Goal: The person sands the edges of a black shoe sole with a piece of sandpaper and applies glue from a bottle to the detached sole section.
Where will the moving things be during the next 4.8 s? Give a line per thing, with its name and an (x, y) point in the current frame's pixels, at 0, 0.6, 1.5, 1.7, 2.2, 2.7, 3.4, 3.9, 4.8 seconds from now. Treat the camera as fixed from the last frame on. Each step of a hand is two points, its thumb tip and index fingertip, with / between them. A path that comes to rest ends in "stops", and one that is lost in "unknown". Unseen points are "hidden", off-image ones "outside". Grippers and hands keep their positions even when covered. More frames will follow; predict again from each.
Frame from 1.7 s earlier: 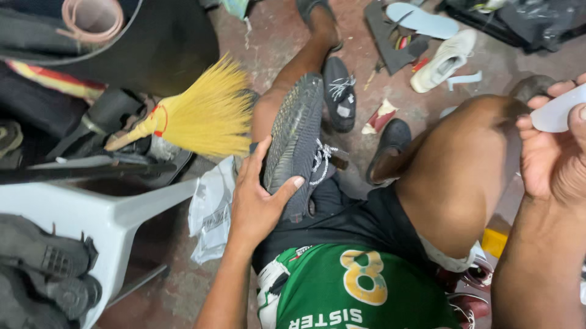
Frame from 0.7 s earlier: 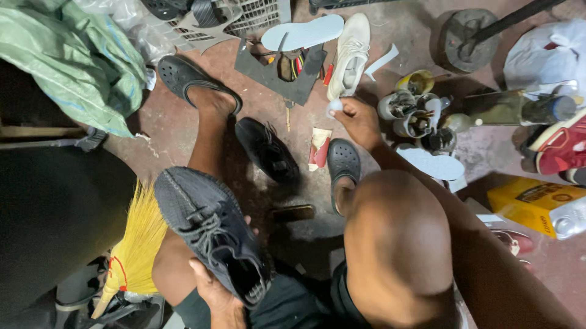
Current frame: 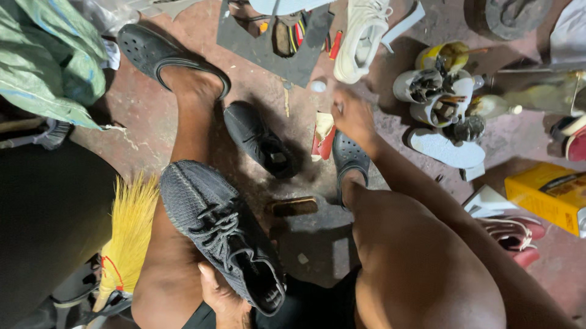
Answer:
black knit sneaker with ribbed sole: (223, 233) (237, 290) (284, 295) outside stops
curled red sandpaper sheet: (323, 136) (323, 144) (193, 221) (222, 181) (239, 210) (310, 251) (298, 283) (306, 279) (245, 293)
left hand: (199, 266)/(228, 231) (260, 248)/(252, 219) (302, 223)/(284, 198) (240, 215)/(246, 208) (205, 257)/(214, 244) (268, 263)/(274, 256) (257, 282)/(270, 272) (263, 302)/(260, 289) (211, 287)/(216, 277)
right hand: (331, 108)/(331, 95) (349, 163)/(346, 152) (224, 268)/(218, 257) (240, 288)/(226, 280) (257, 285)/(251, 260) outside (252, 281)/(266, 269) (253, 244)/(245, 237) (251, 320)/(227, 284)

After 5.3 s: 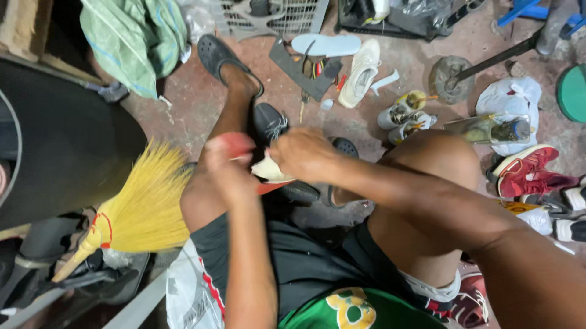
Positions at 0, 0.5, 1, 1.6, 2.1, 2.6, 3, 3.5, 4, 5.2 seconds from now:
black knit sneaker with ribbed sole: (295, 193) (295, 193) (295, 193) (295, 193) (295, 193) (285, 185) (282, 189) (309, 136) (400, 133) (294, 154)
curled red sandpaper sheet: (271, 173) (284, 117) (300, 50) stops
small red sandpaper piece: (231, 147) (222, 129) (272, 136) (254, 140) (270, 100) (290, 31) (349, 35) (305, 24) (392, 121) (347, 196)
left hand: (210, 141)/(222, 141) (199, 120)/(219, 124) (258, 133)/(268, 134) (254, 142)/(253, 142) (245, 137)/(260, 142) (270, 179)/(276, 187) (288, 188)/(289, 197) (302, 167)/(302, 160) (335, 191)/(325, 160) (282, 162)/(296, 155)

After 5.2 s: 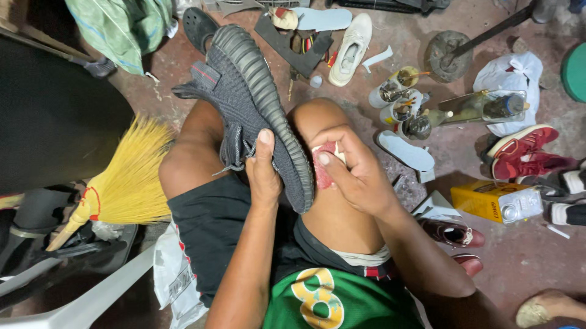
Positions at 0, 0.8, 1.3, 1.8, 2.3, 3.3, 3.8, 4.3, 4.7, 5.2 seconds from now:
black knit sneaker with ribbed sole: (256, 114) (232, 116) (249, 135) (225, 131) (212, 134) (182, 152) (200, 148) (196, 143) (188, 147) (197, 148)
small red sandpaper piece: (326, 164) (328, 165) (284, 191) (297, 197) (316, 200) (300, 211) (301, 188) (304, 192) (307, 202) (302, 198)
left hand: (263, 135)/(279, 130) (223, 128)/(274, 116) (245, 139)/(283, 140) (235, 139)/(268, 131) (217, 147)/(260, 128) (201, 181)/(210, 123) (204, 159)/(236, 124) (212, 161)/(248, 135) (212, 173)/(243, 136) (200, 174)/(220, 121)
right hand: (322, 158)/(316, 146) (320, 181)/(317, 143) (281, 185)/(277, 173) (292, 188)/(293, 176) (315, 193)/(314, 175) (271, 201)/(273, 187) (281, 193)/(277, 185) (283, 196)/(283, 186) (277, 203)/(284, 186) (281, 205)/(283, 187)

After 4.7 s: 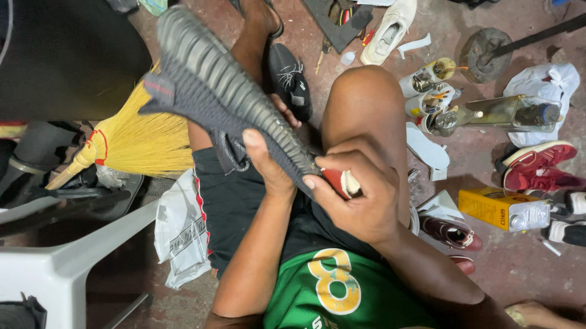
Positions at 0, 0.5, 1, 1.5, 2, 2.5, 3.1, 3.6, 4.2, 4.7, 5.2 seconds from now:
black knit sneaker with ribbed sole: (229, 101) (234, 104) (261, 95) (257, 97) (264, 96) (267, 98) (270, 99) (250, 98) (220, 102) (219, 105) (221, 108)
small red sandpaper piece: (341, 182) (335, 177) (352, 167) (317, 142) (328, 166) (315, 127) (325, 163) (313, 169) (262, 173) (260, 142) (265, 116)
left hand: (242, 135)/(276, 101) (227, 134)/(253, 80) (260, 117)/(300, 101) (256, 115)/(291, 96) (263, 115)/(303, 107) (267, 118)/(307, 105) (277, 119)/(310, 103) (242, 115)/(280, 86) (213, 122)/(243, 81) (215, 129)/(238, 89) (220, 131)/(247, 92)
right hand: (307, 179)/(319, 161) (310, 181)/(317, 162) (348, 172)/(353, 150) (315, 150)/(316, 141) (321, 164)/(322, 150) (313, 129)/(316, 115) (317, 163)/(322, 143) (312, 172)/(313, 155) (259, 170)/(252, 148) (262, 150)/(259, 125) (263, 120)/(264, 93)

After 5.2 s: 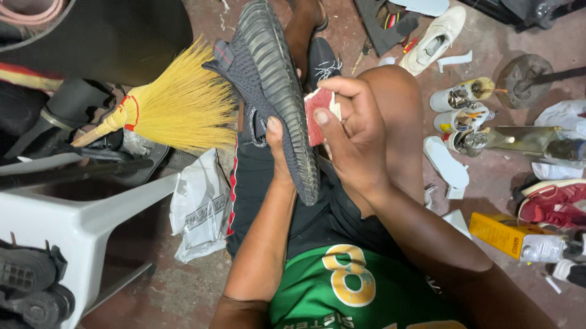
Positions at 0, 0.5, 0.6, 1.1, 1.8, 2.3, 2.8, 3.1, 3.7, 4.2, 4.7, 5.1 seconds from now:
black knit sneaker with ribbed sole: (270, 96) (282, 95) (281, 97) (271, 95) (263, 95) (269, 92) (272, 98) (274, 97) (254, 93) (258, 95) (252, 90) (262, 93)
small red sandpaper piece: (320, 113) (320, 117) (325, 108) (308, 143) (315, 174) (310, 176) (318, 174) (317, 145) (339, 165) (334, 159) (341, 165) (343, 159)
left hand: (268, 119)/(295, 85) (277, 115)/(312, 93) (279, 114)/(322, 105) (266, 108)/(294, 81) (253, 106)/(288, 74) (258, 105)/(294, 73) (260, 106)/(296, 72) (269, 110)/(307, 100) (256, 115)/(286, 96) (259, 117)/(285, 96) (275, 116)/(278, 107) (277, 111)/(284, 105)
right hand: (319, 117)/(325, 90) (317, 122)/(323, 100) (325, 110)/(331, 87) (307, 141)/(309, 116) (315, 175)/(317, 150) (310, 179)/(313, 159) (317, 173)/(320, 150) (317, 147)/(324, 124) (329, 154)/(331, 150) (306, 162)/(312, 158) (315, 154)/(319, 145) (323, 150)/(328, 146)

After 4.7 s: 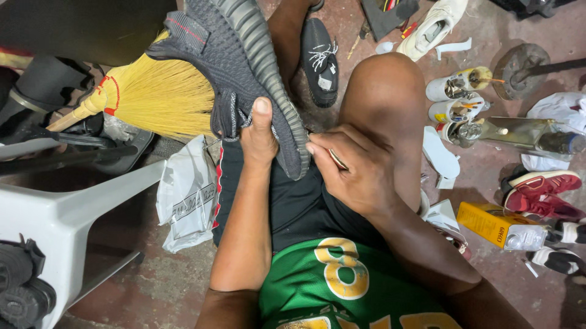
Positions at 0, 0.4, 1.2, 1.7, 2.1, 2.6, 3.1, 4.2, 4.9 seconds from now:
black knit sneaker with ribbed sole: (243, 78) (254, 81) (252, 79) (262, 86) (264, 84) (280, 87) (266, 87) (267, 91) (259, 87)
small red sandpaper piece: (337, 159) (339, 152) (351, 140) (321, 144) (321, 148) (330, 163) (311, 156) (329, 104) (326, 162)
left hand: (267, 106)/(270, 96) (270, 101)/(276, 94) (250, 86)/(278, 80) (242, 84)/(288, 70) (265, 105)/(301, 93) (276, 115)/(319, 107) (251, 94)/(288, 65) (262, 101)/(307, 98) (258, 132)/(294, 79)
right hand: (310, 147)/(315, 138) (318, 143)/(323, 139) (326, 127)/(328, 131) (325, 144)/(319, 135) (316, 145)/(325, 138) (324, 154)/(334, 145) (305, 159)/(312, 149) (329, 101)/(331, 98) (329, 151)/(324, 152)

